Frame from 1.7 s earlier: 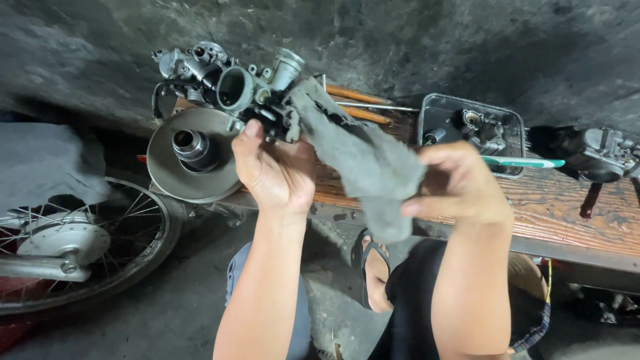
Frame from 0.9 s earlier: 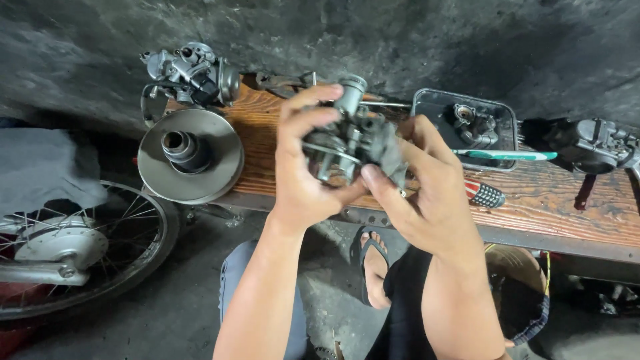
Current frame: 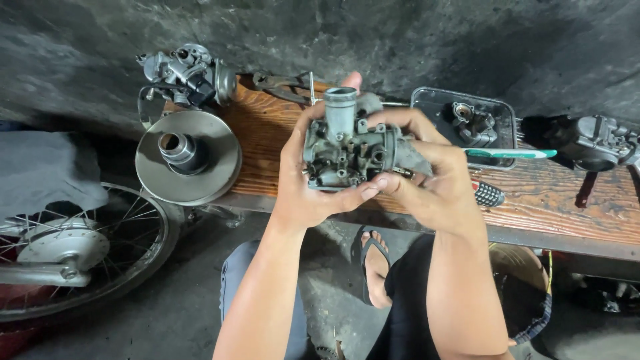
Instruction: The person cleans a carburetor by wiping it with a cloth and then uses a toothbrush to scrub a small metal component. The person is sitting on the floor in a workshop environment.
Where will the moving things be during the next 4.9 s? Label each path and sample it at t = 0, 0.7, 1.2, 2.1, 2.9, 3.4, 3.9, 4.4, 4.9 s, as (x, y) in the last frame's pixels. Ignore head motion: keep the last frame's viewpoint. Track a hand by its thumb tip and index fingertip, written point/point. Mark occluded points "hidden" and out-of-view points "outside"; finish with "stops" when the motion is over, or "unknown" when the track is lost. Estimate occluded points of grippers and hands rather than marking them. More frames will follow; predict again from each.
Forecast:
grey metal carburetor body: (348, 150) (346, 147) (340, 144) (354, 149) (376, 149) (354, 143) (368, 147) (402, 225) outside
grey cleaning cloth: (408, 152) (408, 152) (466, 122) (373, 122) (405, 169) (394, 149) (413, 134) (440, 192) (485, 348)
left hand: (373, 185)/(342, 109) (367, 177)/(332, 107) (362, 179)/(333, 107) (378, 161)/(338, 102) (393, 173)/(364, 114) (380, 164)/(334, 113) (405, 176)/(368, 111) (435, 285)/(409, 192) outside/(401, 319)
right hand: (377, 179)/(390, 184) (369, 186)/(382, 175) (475, 109)/(450, 116) (389, 131)/(394, 116) (419, 144)/(404, 159) (371, 141)/(375, 130) (426, 126)/(417, 116) (436, 200)/(438, 183) outside/(479, 314)

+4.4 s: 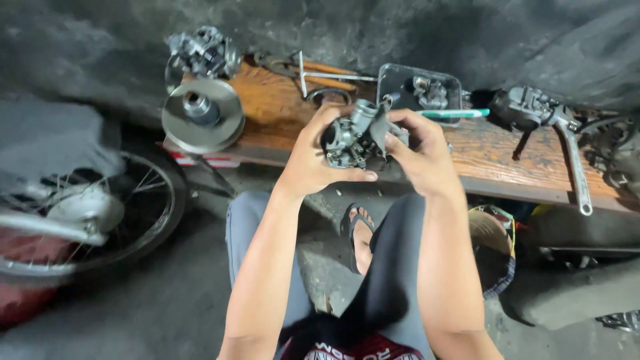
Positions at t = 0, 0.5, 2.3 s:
grey metal carburetor body: (352, 138) (369, 222) (339, 150)
grey cleaning cloth: (386, 130) (405, 220) (368, 155)
left hand: (374, 179)/(356, 115) (389, 242)/(348, 193) (349, 154)/(318, 135)
right hand: (383, 136)/(384, 124) (402, 224)/(402, 198) (370, 144)/(363, 141)

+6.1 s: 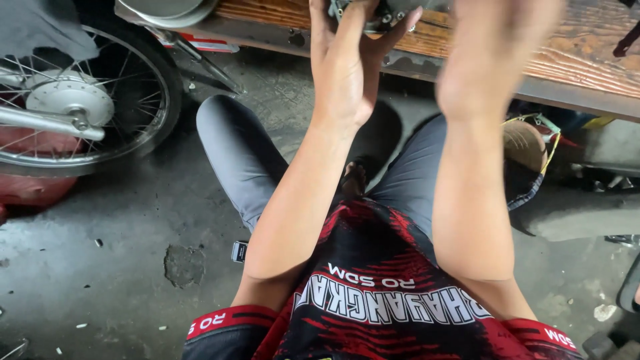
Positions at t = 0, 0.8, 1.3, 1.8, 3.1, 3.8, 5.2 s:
grey metal carburetor body: (372, 10) (353, 1) outside outside outside outside outside
grey cleaning cloth: hidden (360, 1) outside (360, 47) outside outside outside
left hand: outside outside outside outside outside outside (407, 40)/outside
right hand: outside (385, 3)/(402, 19) outside (380, 33)/(386, 30) (361, 34)/(379, 78) (396, 15)/(400, 59) outside

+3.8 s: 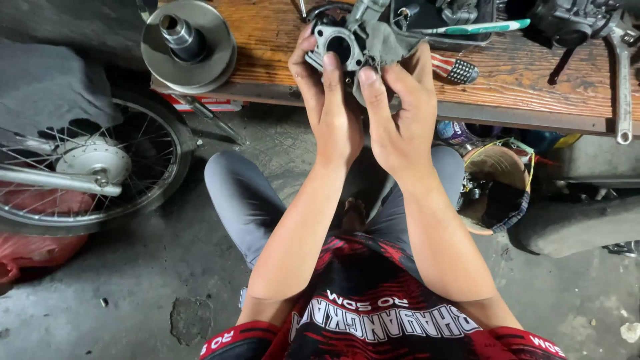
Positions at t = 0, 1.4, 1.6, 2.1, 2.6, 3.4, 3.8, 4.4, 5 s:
grey metal carburetor body: (345, 42) (345, 62) (332, 68) (341, 57) (340, 34) (352, 49) (357, 44) (369, 70) (377, 70)
grey cleaning cloth: (385, 52) (437, 2) (358, 28) (388, 51) (383, 44) (382, 44) (383, 65) (411, 14) (349, 58)
left hand: (328, 64)/(319, 47) (380, 87)/(320, 19) (370, 84)/(311, 19) (372, 97)/(338, 9) (375, 69)/outside (386, 72)/(338, 9) (385, 62)/(340, 5) (387, 94)/(358, 24) (401, 77)/(338, 20)
right hand: (369, 72)/(376, 99) (454, 8)/outside (372, 70)/(371, 68) (379, 89)/(381, 81) (370, 93)/(371, 65) (369, 77)/(375, 69) (379, 56)/(385, 55) (428, 20)/(441, 9) (428, 68)/(446, 11)

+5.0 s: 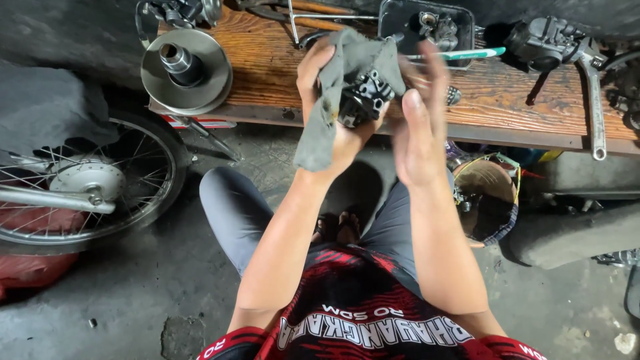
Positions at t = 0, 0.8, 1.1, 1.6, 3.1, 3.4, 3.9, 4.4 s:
grey metal carburetor body: (364, 96) (399, 104) (404, 97) (414, 90) (421, 99) (413, 109) (418, 113) (414, 104)
grey cleaning cloth: (338, 85) (378, 106) (389, 105) (385, 85) (375, 111) (366, 112) (333, 77) (372, 105)
left hand: (387, 101)/(328, 53) (377, 111)/(384, 79) (381, 108)/(378, 81) (371, 97)/(378, 91) (385, 118)/(388, 73) (362, 121)/(360, 111) (345, 92)/(337, 53) (350, 116)/(369, 82)
right hand: (409, 96)/(425, 44) (429, 86)/(422, 57) (432, 83)/(432, 46) (435, 85)/(403, 63) (466, 103)/(416, 80) (449, 113)/(405, 100) (477, 96)/(415, 95) (418, 118)/(412, 101)

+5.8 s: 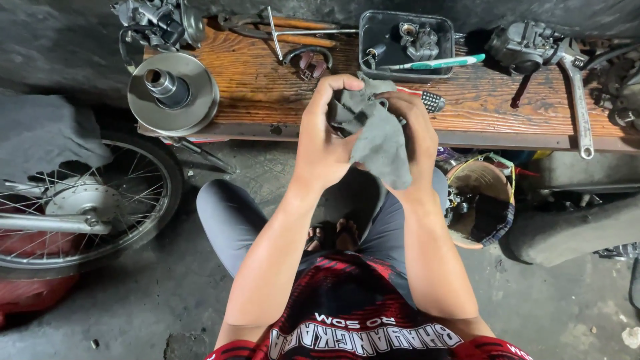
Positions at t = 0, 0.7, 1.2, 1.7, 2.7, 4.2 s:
grey cleaning cloth: (374, 132) (363, 126) (367, 137) (355, 143) (341, 125) (349, 100)
left hand: (377, 121)/(360, 87) (356, 119)/(359, 104) (385, 148)/(366, 81) (381, 149)/(377, 88) (344, 130)/(365, 87) (348, 100)/(359, 56)
right hand: (351, 140)/(381, 102) (358, 142)/(404, 93) (364, 131)/(416, 76) (360, 160)/(400, 94) (358, 158)/(397, 98) (429, 96)/(402, 105)

